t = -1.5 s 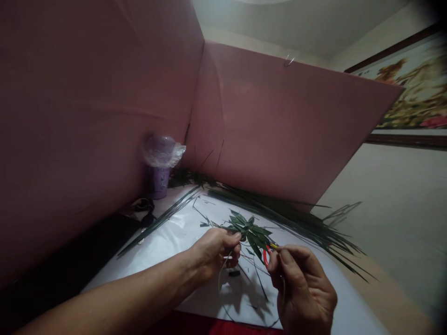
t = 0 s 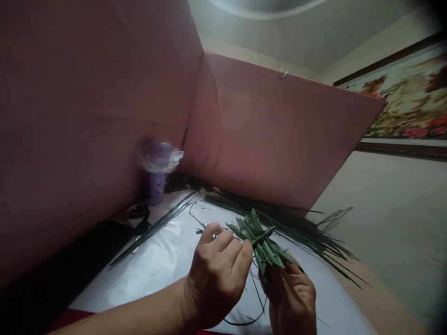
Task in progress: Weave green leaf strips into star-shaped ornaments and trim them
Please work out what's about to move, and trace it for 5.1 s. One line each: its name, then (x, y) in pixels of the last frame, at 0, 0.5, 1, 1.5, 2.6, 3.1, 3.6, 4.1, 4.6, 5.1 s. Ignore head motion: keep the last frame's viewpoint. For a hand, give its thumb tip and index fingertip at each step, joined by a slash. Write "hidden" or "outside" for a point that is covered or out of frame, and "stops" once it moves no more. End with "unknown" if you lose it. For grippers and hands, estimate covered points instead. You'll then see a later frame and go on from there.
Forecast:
woven green leaf ornament: (260, 242) (222, 221) stops
thin green leaf strip: (248, 323) (249, 291) (258, 254) (251, 265) (247, 254) (249, 258) (249, 252) (245, 247) (245, 245) (248, 246)
red and yellow scissors: (265, 261) (265, 261) (265, 261) (274, 265) (260, 277) (260, 278) (260, 279) (264, 265) (262, 272) (261, 276)
left hand: (243, 255)/(254, 251) (238, 251)/(248, 252) (252, 255)/(250, 267) (249, 253)/(248, 259) (251, 253)/(251, 264) (249, 257)/(252, 266) (252, 252)/(251, 260) (252, 245)/(247, 254) (250, 247)/(246, 255) (247, 253)/(249, 256)
right hand: (269, 260)/(271, 260) (257, 251)/(256, 253) (284, 241)/(281, 242) (278, 268)/(276, 254) (254, 297)/(256, 269) unknown

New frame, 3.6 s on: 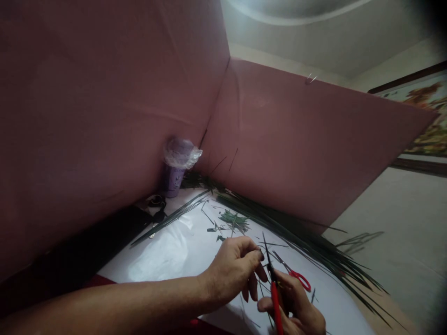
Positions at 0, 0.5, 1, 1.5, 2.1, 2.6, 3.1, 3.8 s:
thin green leaf strip: (262, 253) (258, 247) (257, 245) (260, 248) (260, 255) (261, 257) (261, 259) (261, 253)
red and yellow scissors: (273, 280) (276, 270) (276, 274) (274, 277) (274, 280) (273, 282) (273, 282) (277, 270)
left hand: (265, 253)/(263, 261) (266, 247)/(259, 255) (263, 249)/(258, 256) (259, 254)/(261, 258) (264, 257)/(264, 265) (268, 257)/(267, 267) (267, 263)/(267, 270) (267, 254)/(263, 266)
right hand: (270, 289)/(272, 274) (276, 272)/(280, 270) (268, 293)/(278, 264) (267, 290)/(275, 269) (267, 294)/(275, 271) (269, 295)/(276, 273) (271, 296)/(276, 275) (280, 276)/(281, 267)

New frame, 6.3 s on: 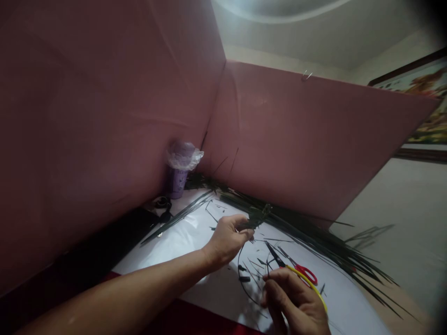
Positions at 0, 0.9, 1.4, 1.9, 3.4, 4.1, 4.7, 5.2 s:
woven green leaf ornament: (257, 218) (283, 236) (256, 219) (264, 231) (270, 244) stops
thin green leaf strip: (247, 294) (270, 263) (253, 292) (268, 318) (260, 322) (260, 322) (258, 321) (256, 318)
left hand: (254, 232)/(254, 232) (264, 247)/(269, 233) (253, 235)/(257, 236) (259, 247)/(253, 247) (260, 262)/(257, 261) (260, 261)/(257, 265) (262, 259)/(264, 261) (260, 261)/(266, 262)
right hand: (267, 275)/(266, 281) (267, 259)/(271, 278) (270, 256)/(270, 260) (270, 254)/(275, 272) (271, 250)/(274, 268) (272, 251)/(277, 267) (273, 252)/(273, 265) (274, 253)/(273, 263)

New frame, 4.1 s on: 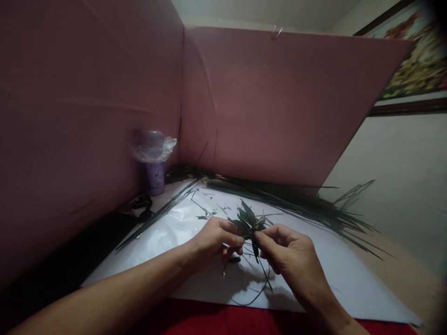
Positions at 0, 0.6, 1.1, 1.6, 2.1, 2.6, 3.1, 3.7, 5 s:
woven green leaf ornament: (249, 224) (249, 221) (250, 223) (253, 223) (255, 226) (266, 231) (270, 233) (264, 219) (246, 206)
thin green leaf strip: (246, 304) (244, 304) (243, 301) (238, 294) (245, 273) (243, 219) (247, 223) (250, 234) (237, 285)
left hand: (244, 242)/(242, 247) (244, 240)/(248, 241) (243, 242)/(251, 242) (241, 239)/(246, 247) (240, 240)/(249, 235) (250, 243)/(255, 227) (250, 247)/(259, 235) (243, 237)/(254, 225) (240, 223)/(239, 225)
right hand: (254, 230)/(261, 245) (254, 230)/(256, 244) (257, 232)/(257, 241) (255, 234)/(256, 236) (253, 236)/(264, 252) (263, 238)/(268, 249) (262, 238)/(271, 243) (261, 230)/(260, 238) (261, 228)/(262, 226)

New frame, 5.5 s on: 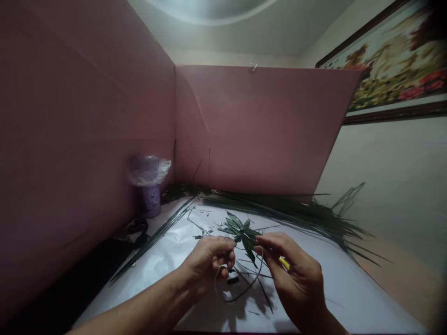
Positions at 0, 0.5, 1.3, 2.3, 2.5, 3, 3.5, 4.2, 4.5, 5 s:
woven green leaf ornament: (242, 233) (246, 244) (234, 235) (246, 238) (247, 237) (247, 237) (248, 238) (249, 233) (259, 244) (268, 243)
thin green leaf strip: (238, 297) (238, 294) (207, 309) (237, 313) (237, 312) (234, 312) (236, 320) (242, 282) (251, 274) (238, 266)
left hand: (237, 244)/(233, 247) (239, 254)/(237, 258) (232, 244)/(225, 248) (243, 252)/(236, 256) (243, 252)/(235, 256) (244, 252)/(236, 256) (245, 256)/(239, 259) (235, 254)/(244, 258) (239, 267)/(253, 260) (237, 239)/(231, 221)
right hand: (262, 249)/(255, 242) (264, 250)/(255, 245) (246, 307)/(226, 297) (260, 251)/(256, 254) (260, 252)/(255, 253) (262, 253)/(254, 254) (261, 253)/(254, 255) (249, 252)/(247, 250) (254, 259)/(253, 249) (256, 252)/(252, 262)

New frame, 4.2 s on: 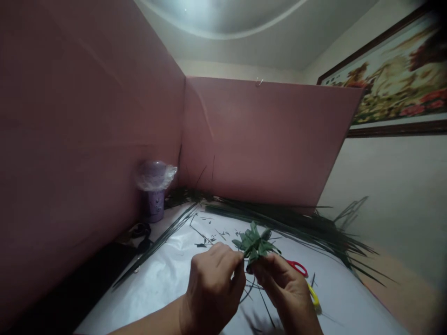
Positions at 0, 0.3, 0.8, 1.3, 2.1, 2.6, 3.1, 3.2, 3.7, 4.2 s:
woven green leaf ornament: (254, 244) (264, 257) (273, 256) (248, 251) (248, 256) (247, 257) (248, 258) (247, 258) (244, 254) (244, 256)
thin green leaf strip: (247, 295) (256, 287) (243, 277) (254, 296) (254, 292) (256, 294) (258, 295) (259, 292) (250, 286) (245, 304)
left hand: (240, 266)/(248, 270) (244, 279)/(258, 272) (243, 250)/(237, 232) (244, 245)/(241, 245) (246, 255)/(248, 259) (248, 254)/(247, 253) (249, 255)/(248, 257) (248, 256)/(248, 257) (244, 252)/(245, 254) (242, 255)/(240, 255)
right hand: (255, 264)/(252, 262) (259, 271)/(257, 261) (261, 264)/(256, 274) (249, 266)/(251, 273) (249, 269)/(248, 256) (253, 268)/(247, 260) (254, 272)/(249, 258) (254, 272)/(249, 259) (246, 272)/(242, 261) (262, 254)/(256, 251)

